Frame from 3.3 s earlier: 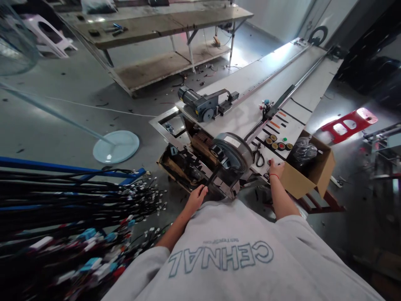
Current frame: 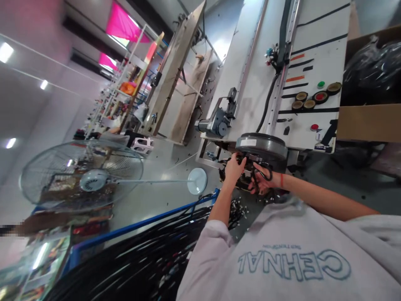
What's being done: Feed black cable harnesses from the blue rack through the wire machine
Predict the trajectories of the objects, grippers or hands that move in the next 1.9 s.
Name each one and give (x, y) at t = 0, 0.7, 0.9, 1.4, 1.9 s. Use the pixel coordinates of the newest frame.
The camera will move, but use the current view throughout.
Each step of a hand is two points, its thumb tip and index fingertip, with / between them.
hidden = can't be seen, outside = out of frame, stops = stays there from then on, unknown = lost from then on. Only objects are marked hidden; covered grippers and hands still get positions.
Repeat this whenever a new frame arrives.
black cable harness: (263, 122) (266, 120) (272, 124) (268, 122) (268, 125)
black scissors: (261, 171) (292, 133) stops
left hand: (243, 159)/(236, 153) (251, 163)/(253, 159) (268, 162)/(270, 168) (258, 164)/(258, 162) (253, 193)/(258, 208)
right hand: (252, 166)/(256, 185) (294, 130)/(297, 125) (310, 93)/(316, 88) (303, 98)/(316, 88) (304, 98)/(317, 86)

